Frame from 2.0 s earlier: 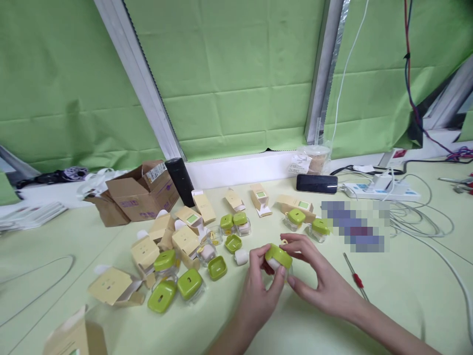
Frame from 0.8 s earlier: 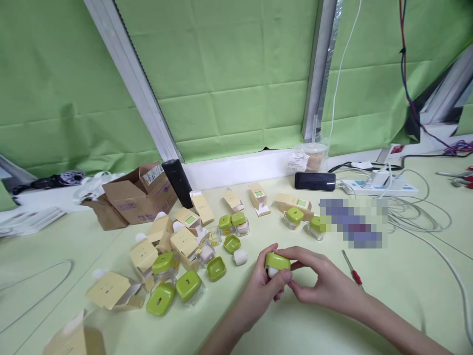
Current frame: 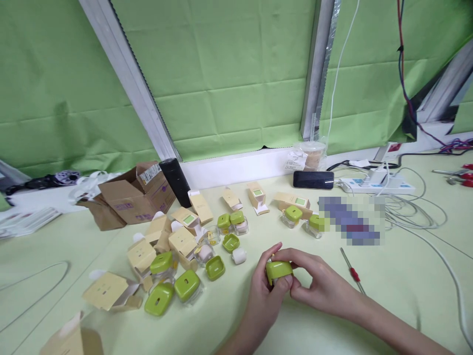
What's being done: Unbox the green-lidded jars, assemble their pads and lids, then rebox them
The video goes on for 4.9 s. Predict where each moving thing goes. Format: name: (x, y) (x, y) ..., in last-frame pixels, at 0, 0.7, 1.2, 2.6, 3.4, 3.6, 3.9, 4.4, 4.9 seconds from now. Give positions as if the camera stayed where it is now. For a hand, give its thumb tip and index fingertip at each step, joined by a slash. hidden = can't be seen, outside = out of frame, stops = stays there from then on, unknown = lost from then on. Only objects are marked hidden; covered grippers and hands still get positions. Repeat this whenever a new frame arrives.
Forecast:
green jar lid: (279, 270) (255, 251) (256, 241) (273, 261) (270, 257) (270, 259) (275, 259) (287, 272) (284, 271)
white roller pad: (268, 264) (264, 258) (251, 249) (272, 274) (272, 269) (272, 272) (276, 275) stops
red-handled metal pry tool: (354, 274) (354, 274) hidden (309, 273) (310, 269) (310, 275) (312, 279) (320, 295) (316, 280)
left hand: (291, 275)/(280, 246) (270, 252)/(254, 231) (264, 251)/(257, 243) (289, 282)/(279, 267) (276, 262)/(275, 251) (273, 259)/(273, 258) (273, 258)/(278, 261) (278, 261)/(285, 267) (274, 259)/(280, 266)
right hand: (295, 282)/(271, 263) (309, 261)/(291, 233) unknown

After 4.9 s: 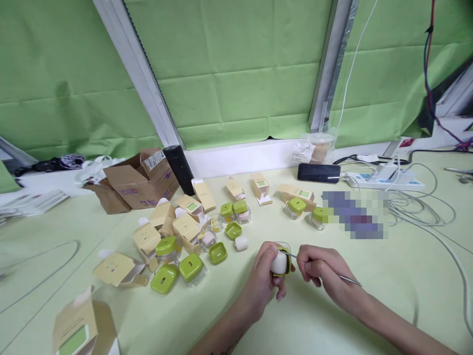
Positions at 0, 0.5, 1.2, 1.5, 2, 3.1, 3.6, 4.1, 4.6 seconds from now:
green jar lid: (285, 258) (283, 257) (282, 259) (278, 244) (280, 251) (274, 246) (306, 233) (302, 235) (289, 246)
white roller pad: (279, 263) (274, 260) (274, 260) (271, 253) (281, 265) (275, 264) (283, 250) (281, 255) hidden
red-handled metal pry tool: (319, 267) (318, 278) (313, 288) (324, 273) (321, 271) (325, 255) (328, 232) (325, 237) (325, 248)
left hand: (277, 246)/(282, 253) (272, 244)/(284, 250) (272, 243)/(280, 252) (268, 237)/(274, 240) (279, 250)/(282, 246) (281, 248)/(275, 234) (298, 258)/(285, 225) (295, 257)/(284, 235) (283, 243)/(278, 235)
right hand: (310, 270)/(309, 283) (303, 270)/(302, 288) (294, 278)/(292, 295) (317, 270)/(313, 289) (308, 272)/(311, 290) (309, 249)/(310, 264) (311, 227)/(320, 234) (309, 234)/(314, 240) (311, 235)/(299, 230)

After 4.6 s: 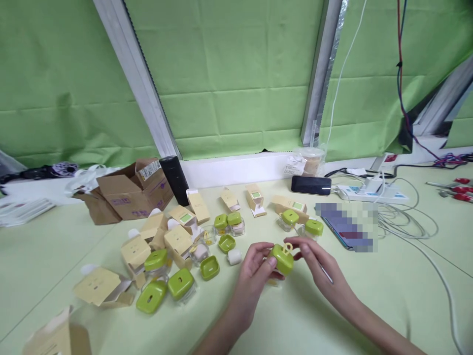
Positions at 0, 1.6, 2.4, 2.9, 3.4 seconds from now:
green jar lid: (282, 259) (280, 259) (275, 266) (273, 255) (272, 217)
clear jar base: (274, 281) (274, 281) (270, 277) (270, 265) (272, 227)
red-handled metal pry tool: (316, 262) (307, 258) (294, 262) (343, 262) (337, 265)
left hand: (275, 256)/(271, 248) (278, 264)/(268, 263) (276, 287)/(273, 260) (275, 273)/(270, 244) (273, 231)/(265, 210)
right hand: (303, 248)/(291, 244) (287, 267)/(302, 264) (282, 280)/(282, 273) (334, 271)/(328, 264) (334, 273)/(327, 273)

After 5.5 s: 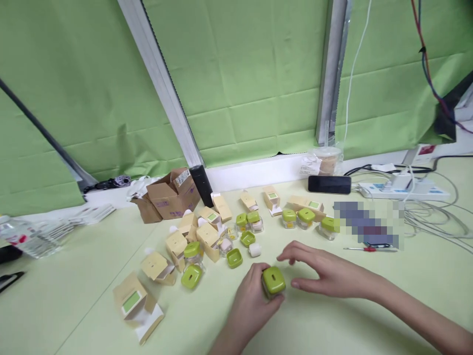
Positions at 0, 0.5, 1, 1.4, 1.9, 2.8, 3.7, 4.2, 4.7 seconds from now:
green jar lid: (273, 280) (298, 236) (282, 243) (282, 243) (282, 243) (267, 228) (281, 238) (286, 241) (288, 241)
clear jar base: (274, 294) (288, 271) (276, 247) (279, 243) (276, 266) stops
white roller pad: hidden (289, 268) (279, 242) (293, 251) (311, 252) (300, 269) (300, 269) hidden hidden
yellow pull loop: hidden (284, 271) hidden hidden hidden (310, 257) (292, 251) (294, 254) (296, 254)
left hand: (277, 296)/(270, 270) (295, 294)/(288, 260) (274, 258)/(282, 230) (271, 253)/(289, 233) (284, 283)/(276, 257) (260, 228)/(273, 235) (283, 241)/(288, 253) (286, 244)/(294, 258) (292, 245)/(297, 263)
right hand: (296, 287)/(279, 264) (298, 252)/(291, 237) (296, 238)/(284, 235) (292, 241)/(284, 245) (307, 258)/(304, 253) (308, 268)/(295, 258) (301, 259)/(293, 251) (301, 259)/(293, 254) (304, 261)/(294, 259)

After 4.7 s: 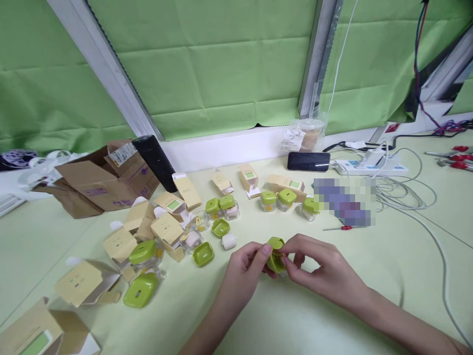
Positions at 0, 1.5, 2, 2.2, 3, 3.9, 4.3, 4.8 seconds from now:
green jar lid: (276, 254) (283, 262) (290, 261) (291, 258) (255, 237) (269, 246) (270, 247) (271, 251)
white roller pad: hidden hidden hidden hidden (284, 246) (282, 256) (279, 259) (272, 264)
yellow pull loop: (279, 253) (267, 257) (263, 258) (264, 260) (256, 233) hidden hidden hidden
left hand: (274, 244)/(279, 263) (263, 261)/(262, 259) (268, 266)/(271, 260) (268, 260)/(265, 271) (250, 235)/(253, 218) (280, 263)/(271, 235) (275, 274)/(269, 241) (290, 280)/(267, 244)
right hand: (288, 261)/(277, 261) (282, 277)/(273, 240) (283, 276)/(275, 239) (285, 273)/(278, 236) (289, 260)/(278, 242) (279, 265)/(274, 246) (281, 268)/(268, 251) (281, 270)/(266, 253)

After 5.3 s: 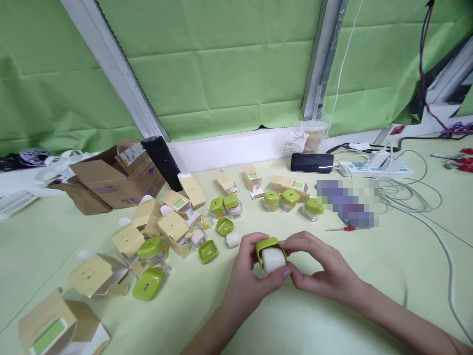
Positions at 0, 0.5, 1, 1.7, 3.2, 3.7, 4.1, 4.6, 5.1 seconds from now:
green jar lid: (268, 247) (276, 246) (276, 248) (275, 260) (278, 248) (273, 252) (274, 253) (274, 255) (274, 247)
clear jar base: (251, 248) (251, 248) (251, 248) hidden (274, 262) (270, 262) (270, 264) (270, 266) (273, 258)
white roller pad: (273, 259) (275, 264) (276, 264) (281, 274) (279, 261) hidden hidden hidden hidden
yellow pull loop: hidden hidden hidden (272, 242) (279, 236) (276, 242) (276, 246) (275, 252) (275, 244)
left hand: (287, 268)/(267, 239) (289, 277)/(278, 253) (290, 276)/(275, 254) (276, 266)/(270, 254) (280, 275)/(274, 245) (284, 273)/(268, 251) (284, 273)/(268, 250) (284, 273)/(268, 250) (275, 265)/(270, 244)
right hand: (292, 265)/(280, 248) (290, 270)/(284, 263) (292, 273)/(287, 268) (284, 279)/(279, 249) (285, 262)/(279, 239) (283, 264)/(274, 244) (284, 270)/(273, 253) (280, 270)/(273, 259) (301, 215)/(295, 212)

